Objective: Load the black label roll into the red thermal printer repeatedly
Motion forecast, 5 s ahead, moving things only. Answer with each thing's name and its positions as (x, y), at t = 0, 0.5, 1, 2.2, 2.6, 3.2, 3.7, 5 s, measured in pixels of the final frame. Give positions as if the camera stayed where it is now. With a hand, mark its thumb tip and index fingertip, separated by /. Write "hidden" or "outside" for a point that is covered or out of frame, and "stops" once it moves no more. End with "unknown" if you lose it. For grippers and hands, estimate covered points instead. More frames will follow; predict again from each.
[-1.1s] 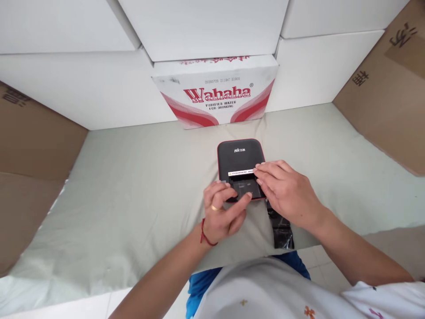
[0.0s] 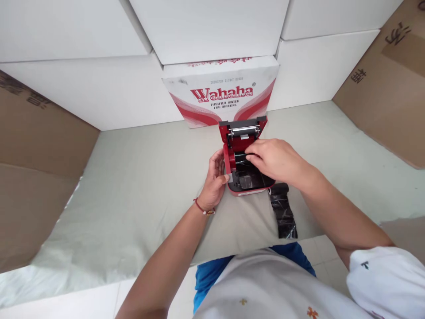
black label roll: (243, 163) (245, 161) (305, 186) (303, 215) stops
black label roll: (282, 204) (282, 204) (282, 204) (243, 159) (243, 163) (247, 169) hidden (246, 160)
left hand: (231, 176)/(225, 150) (231, 176)/(225, 150) (231, 176)/(225, 151) (228, 174)/(221, 154) (247, 194)/(254, 184) (248, 194)/(259, 186) (250, 196)/(264, 190) (231, 179)/(222, 151)
right hand: (249, 155)/(247, 159) (249, 161)/(246, 155) (304, 177)/(302, 175) (247, 155)/(242, 151) (246, 156)/(241, 152) (261, 150)/(250, 146) (262, 171)/(251, 169) (261, 176)/(254, 182)

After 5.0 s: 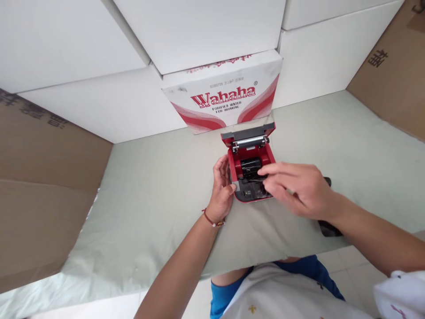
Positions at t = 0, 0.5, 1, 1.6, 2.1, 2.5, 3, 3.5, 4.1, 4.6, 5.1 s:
black label roll: (327, 204) (327, 204) (321, 197) (317, 193) (284, 181) (255, 170) (251, 169) (251, 167) (252, 167) hidden hidden
black label roll: (250, 167) (248, 170) (312, 181) (302, 224) stops
left hand: (237, 186)/(225, 157) (237, 186)/(228, 157) (237, 185)/(229, 158) (236, 184)/(228, 159) (236, 184)/(228, 159) (237, 185)/(229, 159) (237, 185)/(229, 159) (239, 198)/(239, 185) (256, 203)/(273, 197) (250, 204)/(253, 190) (233, 185)/(229, 167)
right hand: (267, 185)/(261, 190) (257, 162)/(253, 166) (306, 168)/(302, 159) (319, 180)/(312, 177) unknown

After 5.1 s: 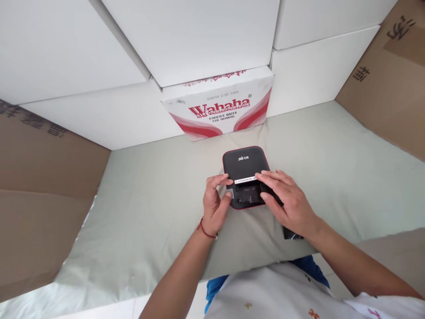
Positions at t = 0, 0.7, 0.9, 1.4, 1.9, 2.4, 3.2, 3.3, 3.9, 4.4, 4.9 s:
black label roll: hidden (245, 175) (245, 175) (244, 176) (317, 195) (311, 204) stops
black label roll: (292, 233) (292, 233) (292, 233) (292, 233) (292, 233) (286, 211) (242, 178) (242, 178) (240, 184) hidden hidden
left hand: (229, 192)/(225, 176) (234, 190)/(219, 166) (234, 192)/(223, 169) (232, 191)/(225, 168) (232, 190)/(226, 168) (232, 191)/(225, 168) (232, 198)/(226, 178) (243, 207)/(240, 187) (254, 209)/(263, 200) (256, 209)/(267, 200) (240, 205)/(243, 189)
right hand: (265, 193)/(255, 180) (261, 209)/(255, 206) (252, 180)/(248, 182) (246, 169)/(244, 168) (309, 184)/(306, 181) (287, 196)/(279, 190) (249, 165)/(244, 165) (249, 164)/(244, 165) (250, 155)/(241, 142) (267, 187)/(258, 185) (272, 196)/(255, 193)

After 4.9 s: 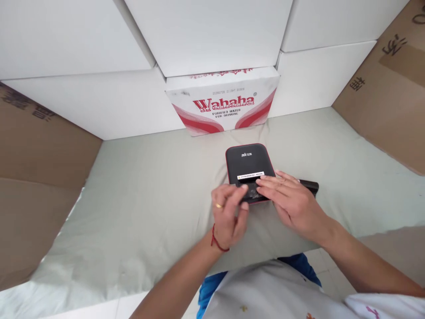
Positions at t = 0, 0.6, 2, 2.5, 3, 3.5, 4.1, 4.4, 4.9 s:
black label roll: (309, 188) (309, 188) (309, 188) (306, 195) (315, 186) (292, 182) (250, 171) (246, 172) (246, 172)
black label roll: hidden hidden (294, 186) (284, 222) stops
left hand: (241, 200)/(245, 184) (233, 186)/(217, 158) (233, 186)/(224, 162) (233, 186)/(228, 164) (233, 186)/(228, 164) (233, 186)/(227, 164) (232, 186)/(226, 164) (229, 186)/(223, 168) (246, 204)/(260, 195)
right hand: (273, 192)/(256, 189) (277, 205)/(255, 202) (292, 180)/(291, 173) (305, 186)/(301, 179) (315, 179)/(308, 173) (292, 180)/(282, 173) (251, 165)/(243, 159) (248, 164)/(244, 164) (257, 133)/(250, 128)

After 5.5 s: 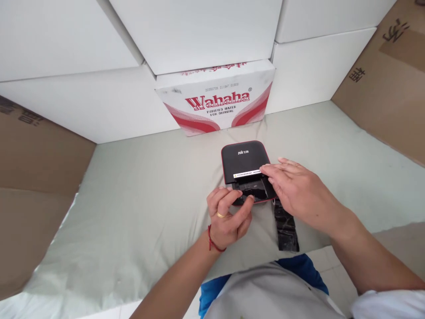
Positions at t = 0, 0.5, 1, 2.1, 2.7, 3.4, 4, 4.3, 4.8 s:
black label roll: hidden hidden hidden (243, 173) (312, 178) (305, 230) stops
black label roll: (286, 223) (286, 223) (286, 223) (286, 223) (286, 223) (289, 216) (239, 169) (239, 171) (242, 172)
left hand: (243, 206)/(258, 199) (242, 205)/(254, 198) (227, 187)/(212, 161) (232, 187)/(222, 161) (231, 187)/(225, 163) (231, 186)/(224, 163) (232, 187)/(224, 164) (228, 192)/(223, 172) (252, 208)/(263, 197)
right hand: (275, 179)/(259, 171) (270, 179)/(263, 181) (268, 208)/(251, 200) (246, 163)/(245, 166) (307, 171)/(304, 165) (292, 209)/(282, 203) (248, 162)/(243, 159) (246, 162)/(241, 160) (261, 130)/(256, 112)

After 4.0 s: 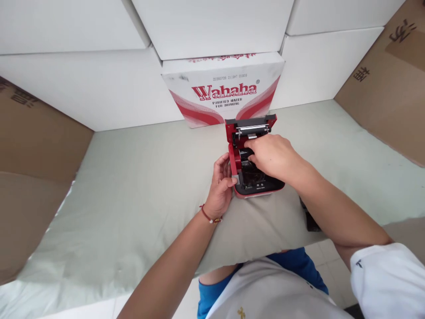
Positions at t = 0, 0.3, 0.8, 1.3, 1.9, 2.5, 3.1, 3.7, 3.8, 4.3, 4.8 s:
black label roll: (311, 218) (311, 218) (311, 218) (311, 218) (311, 218) (311, 218) (311, 218) (311, 218) (311, 218) (310, 188) (333, 169)
black label roll: (247, 159) (246, 162) (252, 161) hidden hidden hidden (252, 159) (247, 162) (260, 157) (288, 205) (288, 205)
left hand: (238, 178)/(230, 156) (235, 182)/(230, 162) (257, 200)/(269, 188) (252, 197)/(266, 189) (249, 197)/(264, 188) (237, 178)/(224, 152) (239, 177)/(226, 149) (238, 177)/(229, 153) stops
right hand: (253, 155)/(247, 152) (251, 155)/(245, 153) (271, 120)/(266, 102) (283, 163)/(270, 156) (283, 171)/(271, 164) (276, 197)/(265, 190) (269, 173)/(259, 175) (255, 157)/(249, 157) (265, 158)/(257, 152) (305, 182)/(298, 177) (326, 177)/(314, 166)

